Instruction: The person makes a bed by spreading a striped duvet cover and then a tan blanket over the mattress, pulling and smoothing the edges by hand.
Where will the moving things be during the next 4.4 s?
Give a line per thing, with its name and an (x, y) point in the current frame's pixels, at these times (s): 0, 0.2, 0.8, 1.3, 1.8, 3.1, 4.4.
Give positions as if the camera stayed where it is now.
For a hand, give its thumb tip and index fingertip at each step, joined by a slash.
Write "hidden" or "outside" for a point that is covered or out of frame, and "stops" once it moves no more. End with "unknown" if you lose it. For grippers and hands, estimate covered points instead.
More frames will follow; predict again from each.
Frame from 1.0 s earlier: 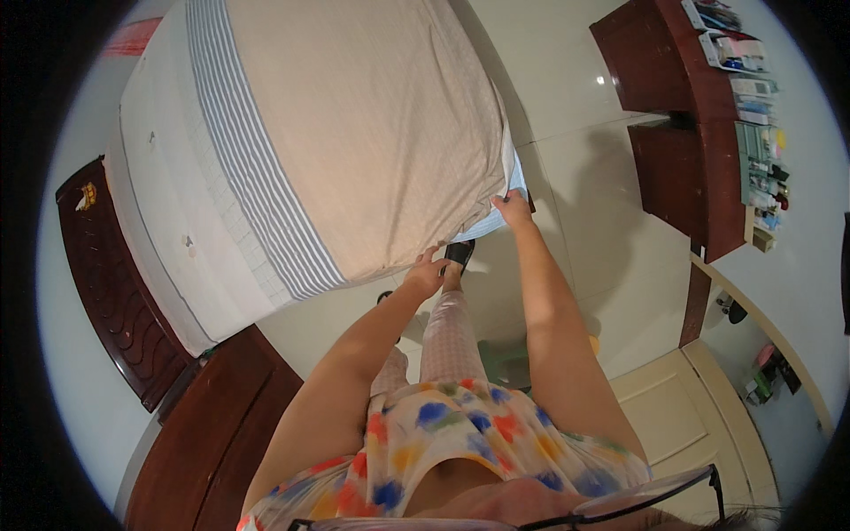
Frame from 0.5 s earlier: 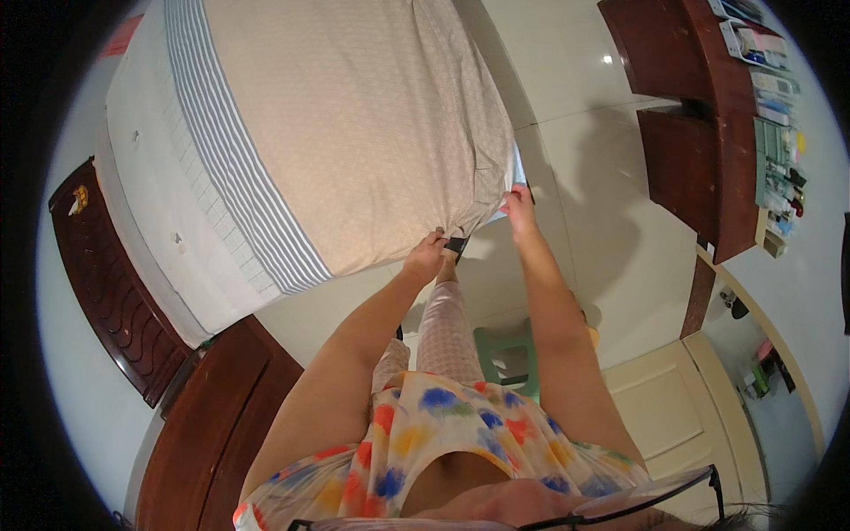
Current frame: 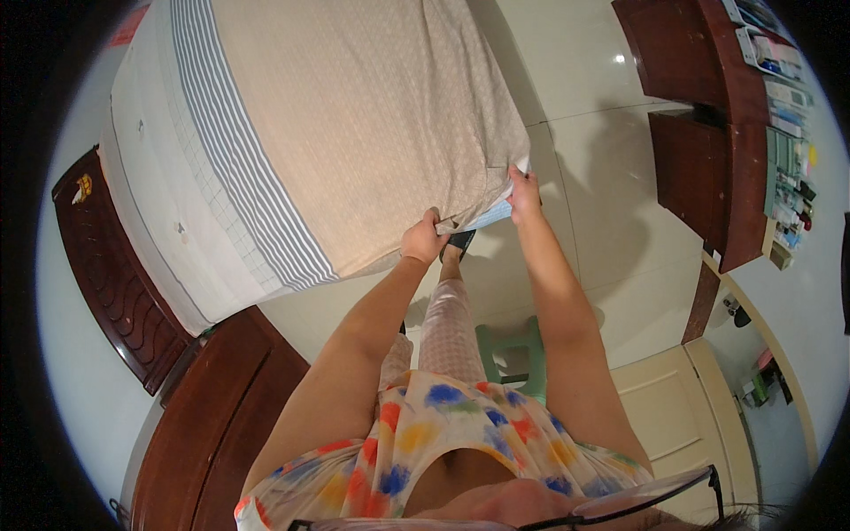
tan and white striped duvet cover: (321, 139) (319, 140) (322, 141) (319, 147) (314, 151) (335, 161) (291, 298)
left hand: (445, 235)/(434, 222) (442, 236)/(439, 219) (479, 231)/(475, 215) (465, 242)/(463, 231) (463, 243)/(455, 234) (498, 272)/(494, 266) (566, 356)/(577, 346)
right hand: (513, 167)/(516, 166) (521, 162)/(518, 166) (510, 164)/(526, 171) (529, 189)/(533, 194) (536, 182)/(540, 189) (563, 166)/(566, 169) (604, 384)/(620, 381)

